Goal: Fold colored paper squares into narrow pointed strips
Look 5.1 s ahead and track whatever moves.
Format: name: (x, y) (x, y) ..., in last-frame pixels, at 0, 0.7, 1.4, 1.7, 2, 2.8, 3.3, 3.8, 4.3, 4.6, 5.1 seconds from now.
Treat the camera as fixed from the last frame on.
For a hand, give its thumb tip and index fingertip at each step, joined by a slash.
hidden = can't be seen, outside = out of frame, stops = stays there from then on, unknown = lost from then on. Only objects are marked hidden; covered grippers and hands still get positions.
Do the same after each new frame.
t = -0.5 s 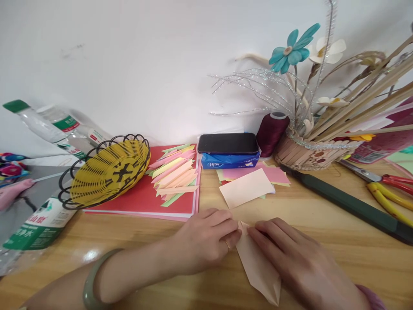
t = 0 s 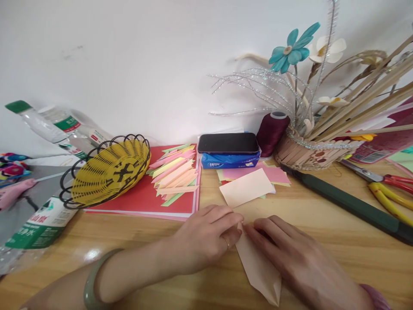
peach paper with folded corners: (257, 263) (257, 263) (259, 254) (249, 223) (252, 231) (253, 229) (251, 230) (250, 229) (249, 226) stops
left hand: (240, 229)/(243, 220) (238, 235)/(240, 235) (237, 232)/(238, 232) (237, 240)/(237, 237) (237, 237)/(235, 240) (235, 234)/(234, 238) (237, 236)/(236, 239) (236, 234)/(234, 241) (236, 230)/(235, 237) (233, 229)/(235, 235) (237, 229)/(235, 235)
right hand: (267, 243)/(245, 235) (264, 242)/(250, 238) (302, 256)/(275, 239) (301, 278)/(277, 256) (281, 239)/(266, 226) (286, 242)/(272, 223) (289, 248)/(260, 228) (283, 245)/(271, 243) (272, 233)/(274, 240) (271, 229)/(275, 240) (270, 228)/(275, 240)

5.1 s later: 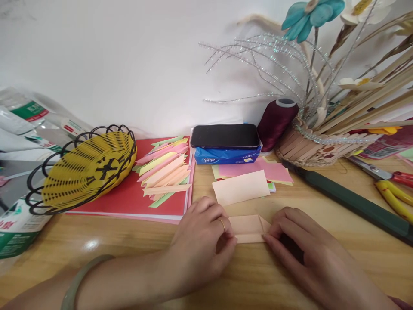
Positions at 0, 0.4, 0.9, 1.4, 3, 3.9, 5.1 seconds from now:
peach paper with folded corners: (246, 229) (246, 229) (247, 229) (250, 229) (263, 253) (258, 238) (255, 233)
left hand: (232, 233)/(230, 239) (231, 234)/(230, 241) (230, 233)/(230, 236) (247, 247)/(253, 236) (254, 244)/(253, 228) (241, 249)/(243, 237) (240, 235)/(240, 239)
right hand: (269, 232)/(275, 246) (269, 233)/(273, 244) (267, 233)/(272, 244) (294, 275)/(259, 253) unknown

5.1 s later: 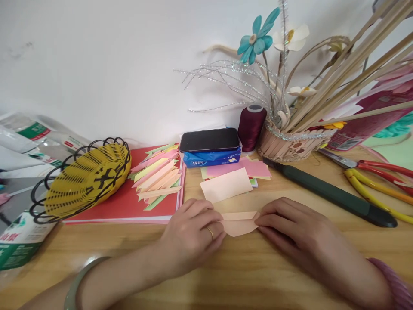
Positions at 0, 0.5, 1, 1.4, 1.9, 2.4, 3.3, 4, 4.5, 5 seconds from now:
peach paper with folded corners: (238, 224) (238, 219) (238, 220) (236, 220) (236, 220) (237, 219) (237, 220) (236, 232) (239, 233) (237, 230)
left hand: (224, 226)/(225, 230) (226, 224)/(226, 229) (221, 219)/(221, 226) (221, 220)/(220, 225) (225, 238)/(230, 224) (222, 245)/(231, 225) (218, 241)/(230, 224) (218, 250)/(224, 236) (224, 236)/(222, 238) (222, 226)/(223, 232)
right hand: (263, 226)/(258, 228) (259, 222)/(258, 227) (259, 218)/(260, 226) (263, 227)/(247, 217) (275, 245)/(245, 226) (281, 244)/(247, 224) (288, 247)/(249, 225) (276, 252)/(250, 235) (265, 248)/(251, 236) (254, 224)/(256, 233)

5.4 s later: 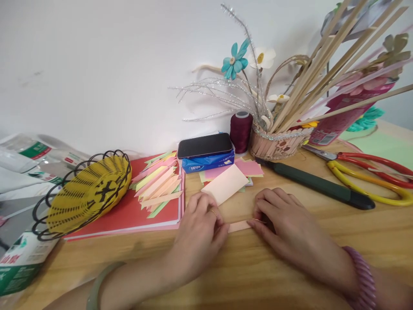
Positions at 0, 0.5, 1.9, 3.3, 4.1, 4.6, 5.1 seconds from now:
peach paper with folded corners: (238, 226) (239, 224) (236, 228) (158, 183) hidden hidden hidden
peach paper rectangle: (225, 184) (225, 184) (225, 184) (225, 184) (229, 199) (244, 230) (243, 223)
left hand: (223, 222)/(221, 226) (233, 224)/(236, 222) (222, 242)/(227, 235) (145, 200)/(150, 190) (209, 205)/(212, 200) (226, 239)/(224, 238) (220, 228)/(226, 224)
right hand: (252, 216)/(258, 221) (262, 235)/(244, 228) (272, 256)/(248, 234) (289, 246)/(266, 234) (247, 198)/(239, 196) (266, 242)/(253, 237) (262, 222)/(261, 224)

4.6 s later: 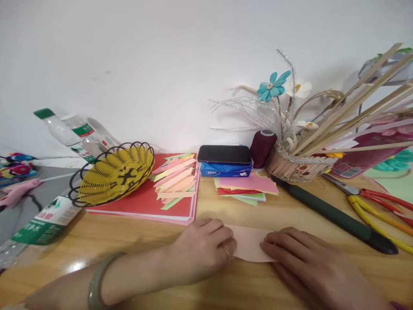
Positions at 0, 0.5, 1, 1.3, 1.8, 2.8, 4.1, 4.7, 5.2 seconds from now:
peach paper rectangle: (250, 244) (250, 235) (249, 235) (251, 233) (252, 234) (251, 235) (249, 233) (243, 236) (242, 237)
left hand: (234, 246)/(231, 245) (229, 235)/(235, 233) (221, 229)/(225, 232) (228, 231)/(230, 232) (223, 230)/(226, 228) (222, 228)/(226, 231) (239, 251)/(247, 238) (214, 256)/(228, 242) (215, 252)/(229, 241)
right hand: (274, 259)/(261, 251) (272, 238)/(269, 241) (274, 239)/(278, 249) (275, 233)/(275, 245) (275, 232)/(278, 246) (272, 234)/(280, 245) (258, 300)/(248, 243) (271, 289)/(253, 240) (276, 287)/(253, 241)

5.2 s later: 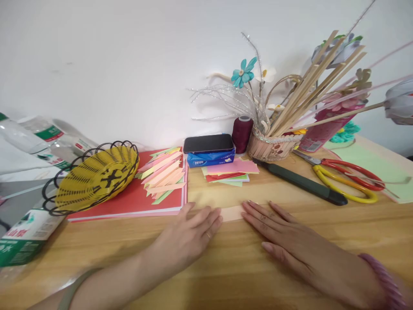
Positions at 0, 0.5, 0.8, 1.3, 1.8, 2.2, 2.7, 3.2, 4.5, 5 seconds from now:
peach paper rectangle: (232, 214) (237, 212) (241, 211) (251, 208) stops
left hand: (209, 232)/(221, 220) (261, 219)/(277, 206) (261, 212)/(277, 213) (260, 213)/(261, 212) (249, 211)/(249, 216) (247, 222)/(248, 219) (244, 207)/(235, 217) (240, 207)/(243, 216) (257, 220)/(250, 215) (265, 223)/(248, 218)
right hand: (263, 248)/(241, 215) (262, 213)/(266, 250) (260, 213)/(274, 255) (258, 213)/(286, 254) (248, 212)/(272, 247) (245, 210)/(269, 243) (241, 213)/(262, 244) (240, 213)/(258, 262) (250, 212)/(262, 228) (249, 215)/(264, 239)

